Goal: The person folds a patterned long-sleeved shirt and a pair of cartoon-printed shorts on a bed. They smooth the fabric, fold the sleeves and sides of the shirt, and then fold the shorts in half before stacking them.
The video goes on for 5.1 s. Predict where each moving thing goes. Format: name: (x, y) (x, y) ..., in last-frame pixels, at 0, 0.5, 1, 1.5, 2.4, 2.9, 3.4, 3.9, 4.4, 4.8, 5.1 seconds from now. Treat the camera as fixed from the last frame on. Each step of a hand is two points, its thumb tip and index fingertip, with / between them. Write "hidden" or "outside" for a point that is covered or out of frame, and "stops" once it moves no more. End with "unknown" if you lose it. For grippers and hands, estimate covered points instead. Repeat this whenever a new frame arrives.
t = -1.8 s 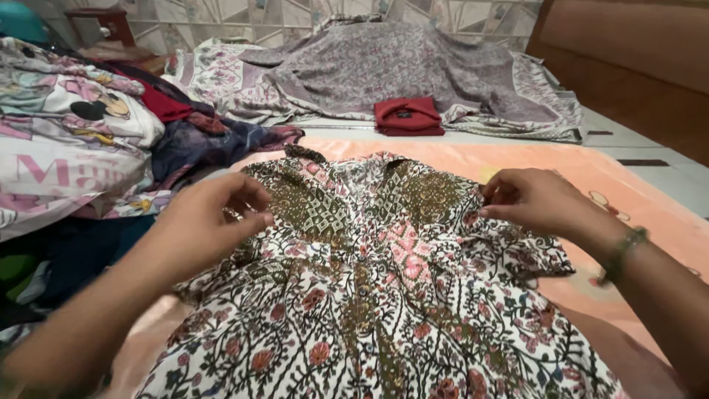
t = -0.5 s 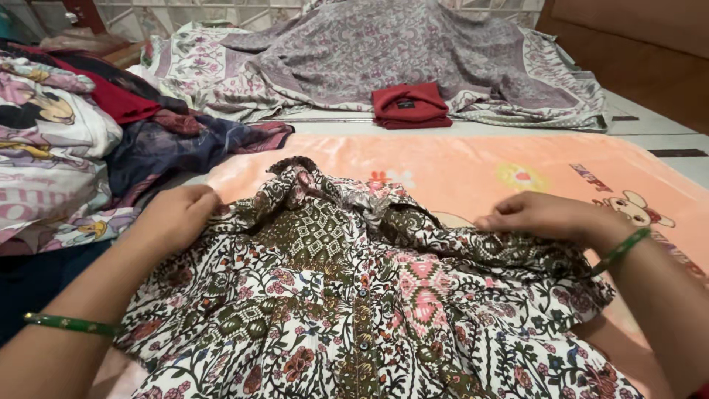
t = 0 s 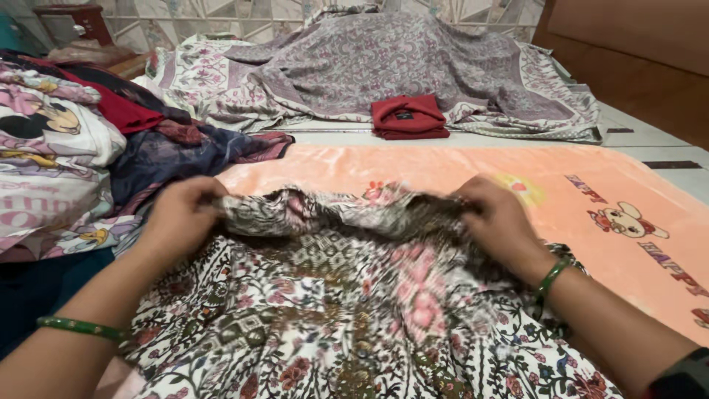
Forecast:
floral patterned shirt: (360, 305) (364, 317) (363, 322) (365, 319) (364, 321) (366, 328) (366, 324) (365, 314) (367, 313) (367, 307) (382, 303)
left hand: (215, 214)/(220, 203) (210, 233)/(216, 242) (308, 245)/(320, 243) (305, 261)/(325, 250) (307, 252)/(285, 231) (306, 278)/(284, 259) (305, 279)/(271, 262) (307, 251)/(280, 240) (305, 282)/(283, 254) (277, 295)/(280, 223) (289, 270)/(297, 253)
right hand: (468, 217)/(457, 197) (503, 245)/(487, 240) (437, 260)/(445, 238) (453, 224)/(452, 212) (450, 235)/(443, 217) (438, 267)/(430, 223) (440, 252)/(444, 226) (446, 244)/(445, 221) (447, 256)/(446, 233) (451, 270)/(453, 246) (469, 255)/(465, 242)

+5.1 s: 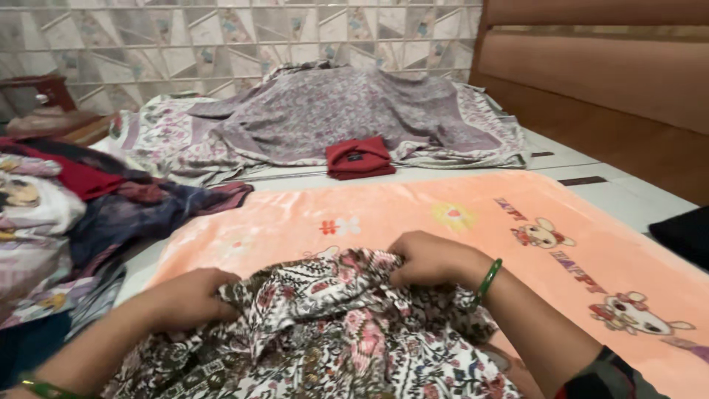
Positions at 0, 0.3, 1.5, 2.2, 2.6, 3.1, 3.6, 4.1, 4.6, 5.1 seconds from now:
floral patterned shirt: (321, 338) (369, 290) (477, 241) (370, 252) (359, 261) (369, 279) (372, 280) (377, 266) (372, 277) (373, 267)
left hand: (232, 317)/(242, 299) (323, 193)/(318, 182) (370, 168)/(377, 172) (270, 217)/(287, 199) outside/(468, 395) (302, 369)/(315, 356) outside/(320, 387) outside/(320, 373) (277, 376)/(308, 373) (337, 374)/(327, 285)
right hand: (395, 282)/(394, 270) (478, 215)/(471, 208) (453, 299)/(459, 301) (309, 304)/(292, 279) (517, 305)/(496, 271) (541, 299)/(536, 294) (531, 345)/(524, 316) (564, 313)/(549, 300) (540, 329)/(547, 316) (453, 297)/(447, 260)

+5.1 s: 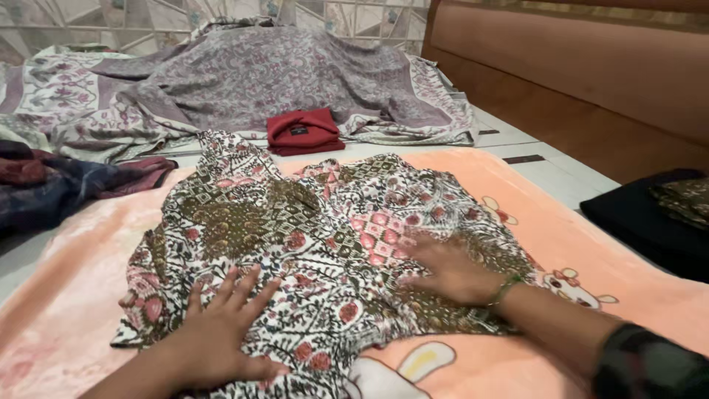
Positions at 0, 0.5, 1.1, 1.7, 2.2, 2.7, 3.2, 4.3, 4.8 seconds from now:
floral patterned shirt: (321, 255) (333, 256) (334, 248) (328, 234) (327, 243) (336, 244) (331, 246) (326, 257) (318, 221)
left hand: (281, 375)/(270, 278) (267, 258)/(267, 213) (236, 245)/(227, 201) (232, 247)/(220, 199) (231, 250)/(219, 202) (231, 252)/(221, 202) (292, 249)/(292, 205) (223, 333)/(256, 286) (206, 209)/(195, 208)
right hand: (404, 282)/(399, 243) (426, 181)/(441, 180) (400, 158)/(405, 158) (307, 210)/(296, 191) (385, 181)/(389, 167) (437, 204)/(437, 184) (366, 268)/(356, 231) (505, 257)/(490, 245) (439, 209)/(442, 199)

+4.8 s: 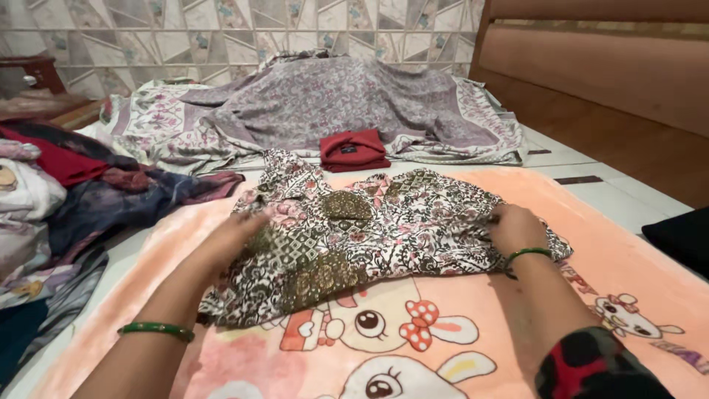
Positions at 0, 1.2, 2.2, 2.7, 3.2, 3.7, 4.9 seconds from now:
floral patterned shirt: (366, 233) (366, 231) (366, 231) (369, 229) (386, 238) (373, 270) (370, 265)
left hand: (268, 216)/(257, 215) (255, 227)/(238, 200) (264, 314)/(273, 273) (257, 290)/(267, 274) (245, 292)/(252, 285) (263, 266)/(249, 258) (246, 246)/(250, 199)
right hand: (488, 227)/(491, 218) (456, 237)/(459, 198) (511, 238)/(550, 238) (510, 234)/(516, 229) (534, 258)/(549, 252) (548, 227)/(560, 221) (463, 251)/(461, 222)

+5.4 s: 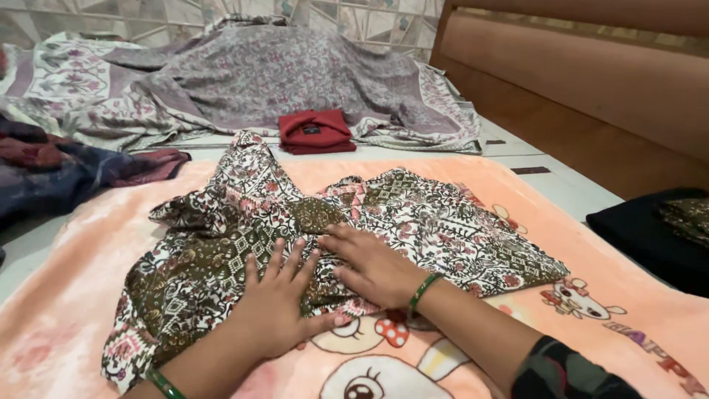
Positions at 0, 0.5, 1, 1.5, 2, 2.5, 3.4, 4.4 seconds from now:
left hand: (343, 323)/(311, 250) (339, 329)/(309, 251) (367, 333)/(338, 197) (323, 281)/(272, 151) (165, 138)/(115, 113) (232, 178)/(201, 149) (329, 324)/(318, 279) (188, 251)/(199, 237)
right hand: (332, 276)/(320, 240) (461, 244)/(460, 217) (300, 287)/(292, 250) (243, 239)/(236, 195) (192, 183)/(196, 165) (356, 140)/(347, 138) (423, 236)/(399, 213) (434, 199)/(423, 178)

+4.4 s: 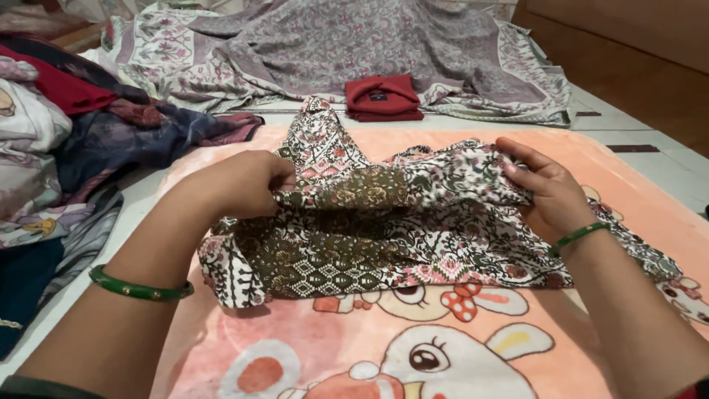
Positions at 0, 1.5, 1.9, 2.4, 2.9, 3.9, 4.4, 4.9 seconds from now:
floral patterned shirt: (393, 222) (399, 222) (398, 224) (398, 231) (395, 218) (427, 237) (421, 229) (407, 234)
left hand: (266, 207)/(275, 194) (395, 303)/(379, 225) (396, 299)/(377, 225) (392, 301)/(375, 227) (393, 295)/(375, 224) (378, 166)/(399, 153) (330, 165)/(337, 147) (344, 294)/(364, 266)
right hand: (509, 167)/(497, 145) (404, 265)/(400, 213) (432, 241)/(435, 199) (426, 171)/(403, 151) (450, 162)/(444, 152) (483, 217)/(463, 210) (527, 197)/(510, 186) (565, 236)/(547, 226)

